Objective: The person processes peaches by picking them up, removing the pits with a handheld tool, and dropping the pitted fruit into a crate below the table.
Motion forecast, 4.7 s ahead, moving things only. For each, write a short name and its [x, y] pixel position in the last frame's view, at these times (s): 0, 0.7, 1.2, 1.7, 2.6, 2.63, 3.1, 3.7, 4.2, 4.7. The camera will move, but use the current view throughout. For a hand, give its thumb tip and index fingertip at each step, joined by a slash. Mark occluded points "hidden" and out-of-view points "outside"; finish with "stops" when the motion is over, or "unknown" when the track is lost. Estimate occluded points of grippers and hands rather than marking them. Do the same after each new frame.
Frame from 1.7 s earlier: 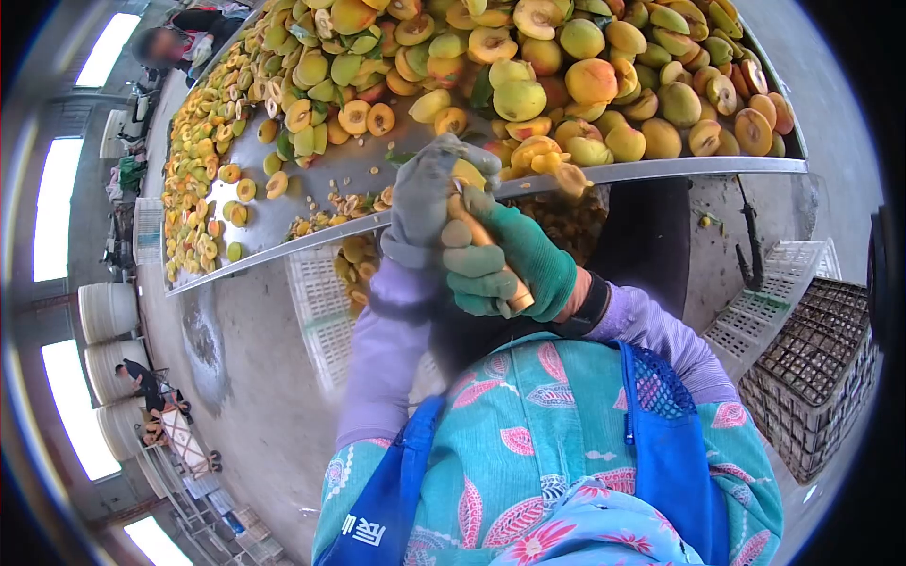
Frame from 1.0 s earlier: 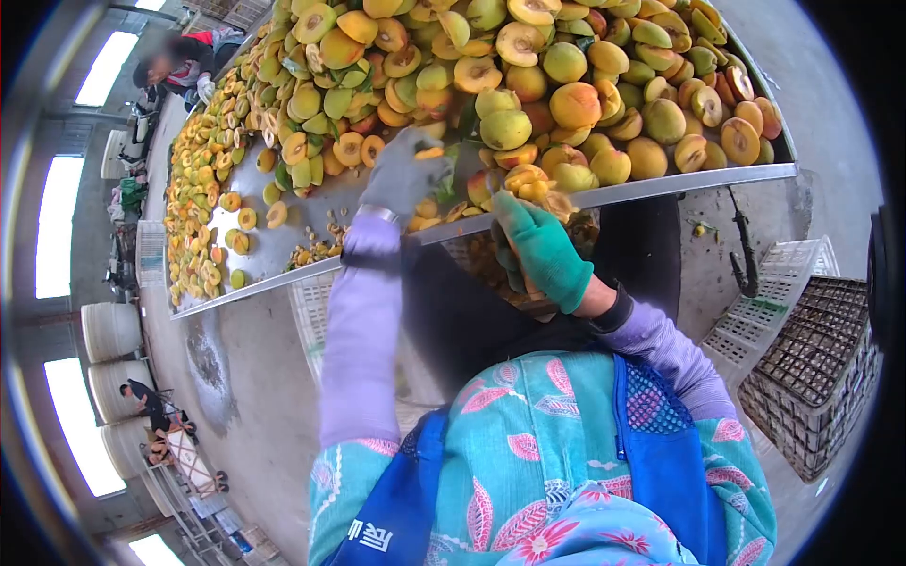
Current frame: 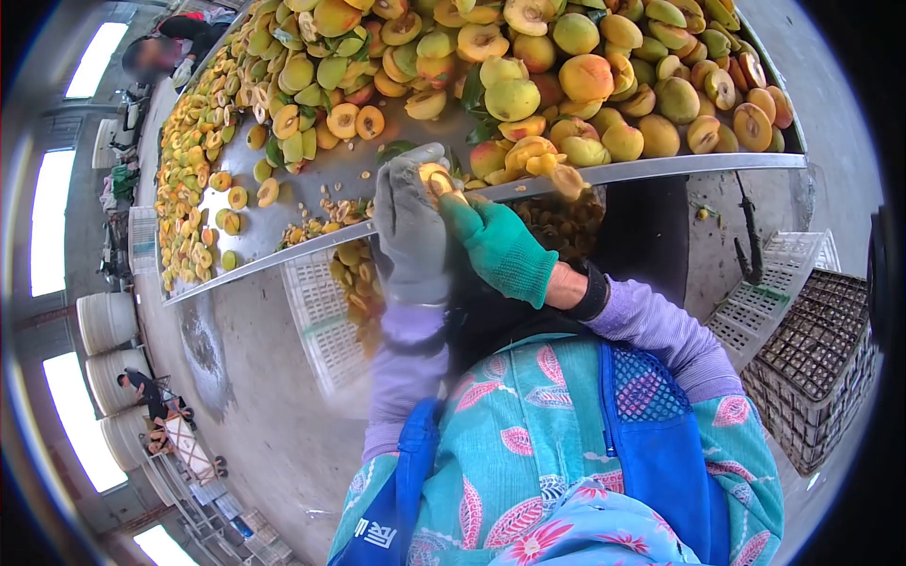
wooden-handled pitting tool: [464, 215] [476, 256] [483, 251] [498, 256] [477, 202] [477, 201] [470, 207] [492, 223] [438, 273] [524, 263]
small orange peach half: [437, 181] [451, 180] [459, 183] [326, 275] hidden hidden hidden hidden hidden hidden
pale yellow peach half: [426, 103] [426, 103] [426, 103] [426, 103] [442, 169] [442, 168] [448, 176] [418, 180] [392, 184] hidden
left hand: [398, 166]/[430, 154] [435, 147]/[458, 156] [455, 152]/[473, 169] [311, 259]/[312, 261] [437, 159]/[435, 137] [438, 157]/[439, 136] [450, 166]/[444, 144] [492, 105]/[504, 120] [367, 160]/[400, 153] [454, 135]/[432, 135]
right hand: [444, 200]/[443, 218] [455, 187]/[453, 246] [458, 189]/[455, 242] [476, 202]/[486, 256] [459, 197]/[476, 197] [459, 199]/[475, 200] [453, 213]/[457, 212] [481, 166]/[472, 220] [418, 214]/[424, 275] [505, 208]/[503, 254]

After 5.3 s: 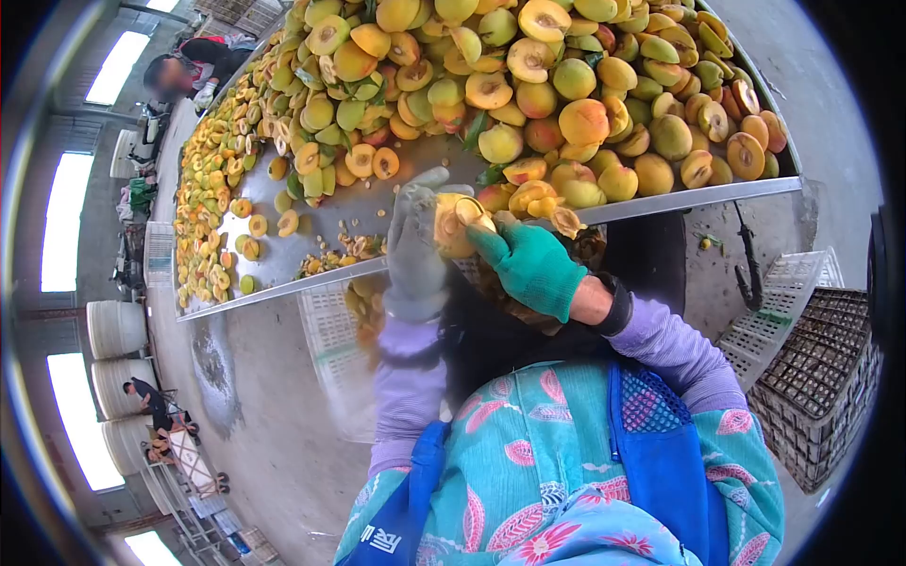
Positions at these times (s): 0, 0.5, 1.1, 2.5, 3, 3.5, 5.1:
wooden-handled pitting tool: [490, 233] [484, 246] [490, 293] [563, 273] [469, 242] [475, 252] [519, 314]
large yellow peach half: hidden hidden hidden [466, 193] [437, 217] [450, 230] hidden
left hand: [437, 203]/[441, 174] [431, 214]/[450, 197] [445, 201]/[459, 199] [481, 198]/[461, 182] [429, 212]/[432, 181] [435, 213]/[440, 199] [356, 272]/[343, 265]
right hand: [473, 245]/[490, 235] [466, 258]/[482, 248] [474, 244]/[463, 281] [554, 214]/[536, 249] [458, 254]/[472, 251] [461, 250]/[475, 257] [500, 273]/[505, 307]

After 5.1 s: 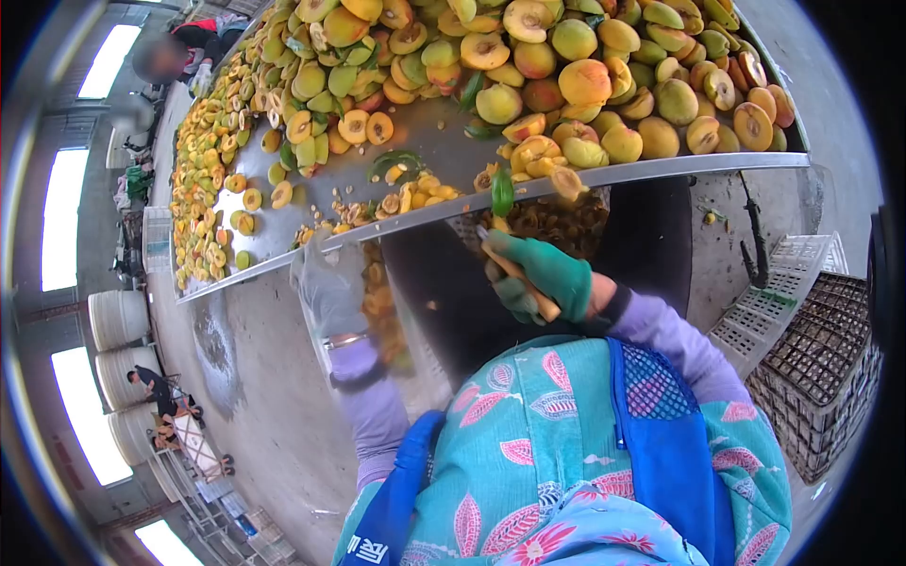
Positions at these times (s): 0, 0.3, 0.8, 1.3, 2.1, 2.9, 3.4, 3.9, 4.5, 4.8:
wooden-handled pitting tool: [518, 277] [594, 231] [587, 213] [490, 209] [492, 237] [498, 239] [450, 251] [578, 219] [489, 213] [492, 229]
golden peach half: [535, 156] [546, 149] [543, 145] [469, 180] [478, 176] [499, 175] [404, 212] hidden hidden hidden
green peach half with red blush: [498, 103] [498, 103] [498, 103] [498, 103] [498, 103] [498, 103] [498, 103] [498, 103] [471, 182] [476, 181]
left hand: [348, 237]/[335, 231] [549, 156]/[537, 130] [554, 158]/[530, 126] [441, 164]/[455, 149] [454, 146]/[455, 159] [486, 134]/[502, 154] [393, 200]/[405, 191] [534, 142]/[529, 126] [439, 157]/[463, 155] [454, 152]/[484, 160]
right hand: [498, 234]/[503, 270] [602, 162]/[576, 199] [583, 167]/[568, 192] [476, 205]/[487, 211] [478, 194]/[465, 220] [488, 184]/[478, 226] [441, 210]/[444, 256] [578, 161]/[556, 192] [472, 211]/[481, 218] [473, 204]/[467, 234]

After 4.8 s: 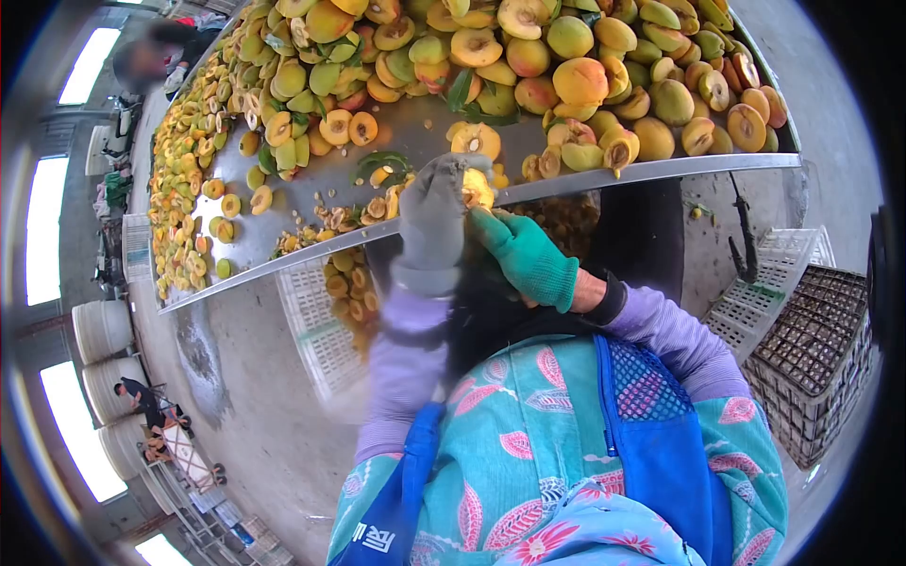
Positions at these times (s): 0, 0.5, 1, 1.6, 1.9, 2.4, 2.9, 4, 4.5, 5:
wooden-handled pitting tool: [491, 238] [493, 254] [475, 256] [502, 267] [550, 236] [489, 206] [487, 239] [478, 281] [623, 228] [627, 223]
green peach half with red blush: [476, 188] [484, 177] [465, 174] [314, 292] hidden hidden hidden hidden hidden hidden
orange peach half: [476, 143] [476, 143] [476, 143] [476, 143] [490, 137] [467, 178] [472, 183] [389, 225] hidden hidden
red-blushed peach half: [571, 136] [571, 136] [571, 136] [571, 136] [571, 136] [571, 136] [571, 136] [571, 136] [571, 136] [512, 133]
left hand: [450, 156]/[481, 164] [472, 153]/[480, 148] [453, 140]/[475, 148] [310, 271]/[319, 269] [481, 150]/[471, 135] [427, 157]/[461, 141] [437, 158]/[461, 154] [370, 206]/[400, 201] [515, 153]/[510, 147] [518, 134]/[496, 132]
right hand: [471, 212]/[464, 243] [472, 182]/[454, 229] [460, 191]/[448, 239] [478, 219]/[483, 276] [537, 188]/[519, 215] [476, 200]/[483, 212] [467, 204]/[457, 232] [458, 232]/[462, 289] [629, 172]/[608, 208] [623, 180]/[602, 198]

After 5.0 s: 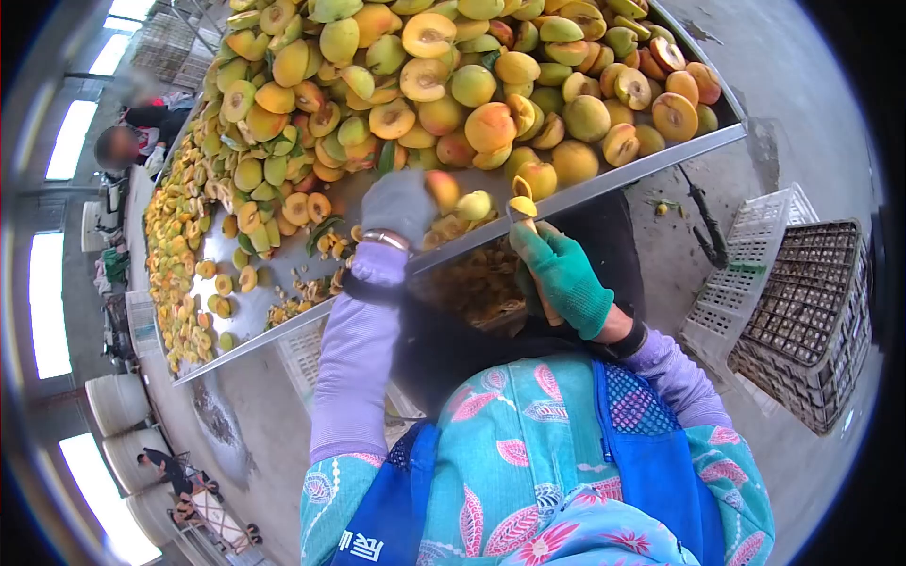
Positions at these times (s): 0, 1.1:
wooden-handled pitting tool: [537, 262] [418, 251]
red-blushed peach half: [439, 191] [391, 238]
left hand: [439, 195]/[422, 196] [396, 233]/[376, 208]
right hand: [522, 224]/[510, 243] [405, 262]/[428, 253]

